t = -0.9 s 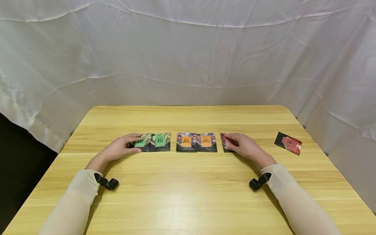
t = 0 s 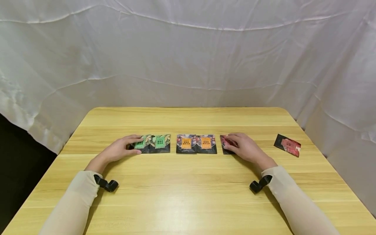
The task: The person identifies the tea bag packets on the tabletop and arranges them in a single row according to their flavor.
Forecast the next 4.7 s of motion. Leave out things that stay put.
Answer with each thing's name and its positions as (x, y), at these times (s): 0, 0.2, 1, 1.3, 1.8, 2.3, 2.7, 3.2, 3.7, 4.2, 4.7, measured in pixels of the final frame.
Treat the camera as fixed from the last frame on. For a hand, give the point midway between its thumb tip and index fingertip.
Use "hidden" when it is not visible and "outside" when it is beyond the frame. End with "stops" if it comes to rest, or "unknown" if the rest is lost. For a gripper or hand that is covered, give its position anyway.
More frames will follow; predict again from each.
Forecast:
red and black tea bag packet: (288, 145) (288, 145) (288, 145) (287, 145) (287, 144) (287, 144) (287, 144) (284, 144) (280, 145) (276, 145) (274, 144)
right hand: (226, 142) (228, 141) (266, 137) (280, 137) (285, 140) (284, 142) (284, 142) (279, 141) (274, 140) (270, 141) (270, 140)

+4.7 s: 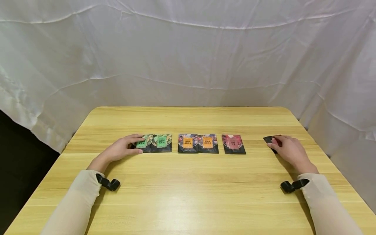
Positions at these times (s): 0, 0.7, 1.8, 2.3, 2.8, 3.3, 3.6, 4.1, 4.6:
red and black tea bag packet: (276, 144) (268, 144) (258, 143) (255, 144) stops
right hand: (272, 140) (263, 141) (253, 144) (250, 145) stops

